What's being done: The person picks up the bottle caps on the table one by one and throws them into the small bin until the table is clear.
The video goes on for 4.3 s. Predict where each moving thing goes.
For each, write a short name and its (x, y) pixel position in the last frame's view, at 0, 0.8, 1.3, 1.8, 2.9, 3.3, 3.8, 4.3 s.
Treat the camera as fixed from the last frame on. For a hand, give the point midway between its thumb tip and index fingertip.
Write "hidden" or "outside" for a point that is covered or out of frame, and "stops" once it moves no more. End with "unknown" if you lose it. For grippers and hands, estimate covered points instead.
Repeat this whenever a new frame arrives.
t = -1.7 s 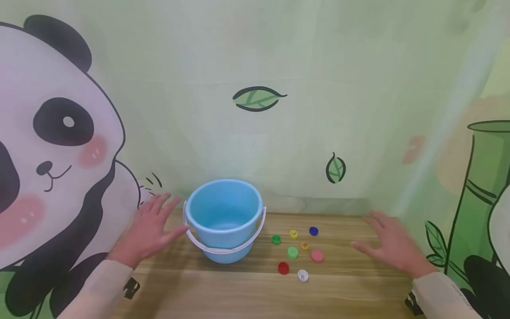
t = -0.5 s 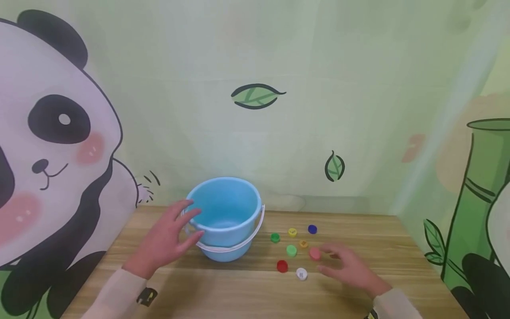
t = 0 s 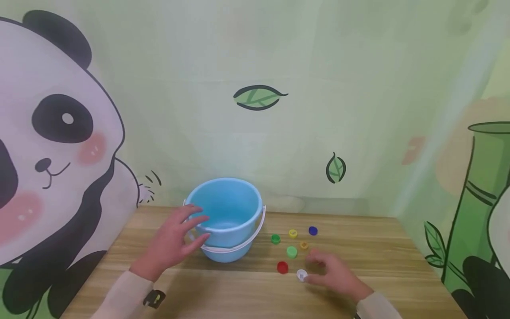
white bottle cap: (302, 276) (302, 276) (301, 276) (301, 273) (299, 255) (298, 245) (292, 236) (287, 228)
right hand: (296, 260) (294, 269) (293, 268) (293, 267) (292, 249) (290, 240) (285, 231) (281, 224)

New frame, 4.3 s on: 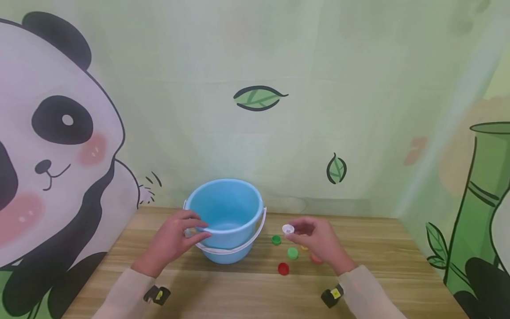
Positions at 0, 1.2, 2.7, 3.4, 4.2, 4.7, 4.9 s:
white bottle cap: (288, 229) (267, 214) (245, 201) (243, 201) hidden hidden hidden
right hand: (281, 226) (261, 211) (243, 199) (241, 199) (242, 199) (249, 201) (255, 201)

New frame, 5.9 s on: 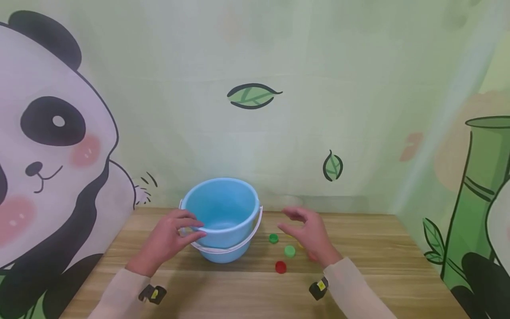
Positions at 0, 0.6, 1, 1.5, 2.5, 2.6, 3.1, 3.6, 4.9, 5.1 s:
pink bottle cap: (313, 256) (313, 256) (313, 256) (313, 256) (313, 256) (313, 256) (314, 254) (315, 253) (312, 246) (311, 246)
right hand: (275, 213) (285, 224) (291, 229) (298, 235) (304, 240) (304, 241) (304, 245) (305, 245) (302, 238) (301, 237)

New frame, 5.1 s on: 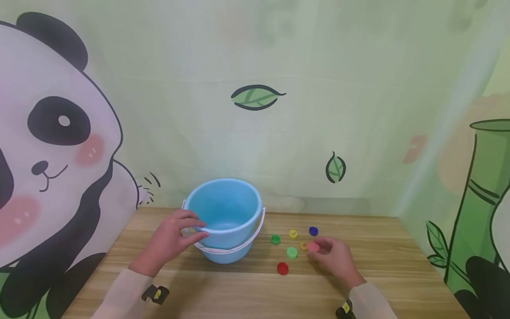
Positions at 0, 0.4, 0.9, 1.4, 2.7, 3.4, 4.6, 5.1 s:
pink bottle cap: (313, 247) (309, 244) (303, 239) (296, 235) (271, 212) (253, 207) (236, 202) (233, 202)
right hand: (304, 238) (300, 235) (294, 232) (287, 229) (264, 208) (247, 202) (232, 197) (230, 198)

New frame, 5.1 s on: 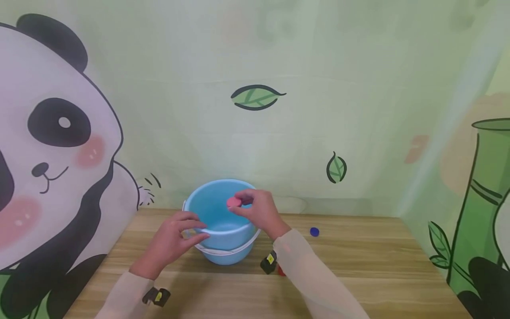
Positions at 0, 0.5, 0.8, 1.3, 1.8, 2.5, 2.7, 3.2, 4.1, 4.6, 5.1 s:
right hand: (231, 199) (230, 199) (231, 199) (236, 199) (249, 201) (272, 212) (278, 217) (290, 230) (306, 233) (309, 227) (309, 224)

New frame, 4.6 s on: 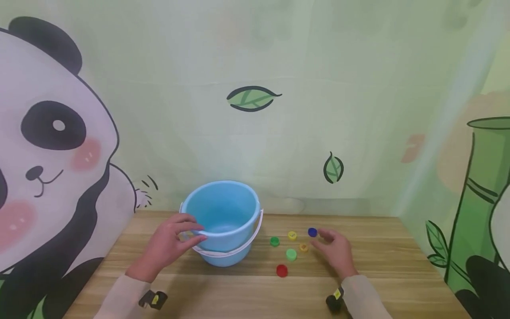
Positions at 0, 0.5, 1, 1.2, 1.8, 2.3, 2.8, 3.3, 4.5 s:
dark blue bottle cap: (312, 232) (312, 232) (312, 232) (312, 232) (313, 232) (312, 231) (312, 231) (312, 230) (302, 224)
right hand: (307, 228) (307, 224) (307, 225) (307, 226) (306, 226) (305, 226) (303, 226) (303, 225) (295, 219)

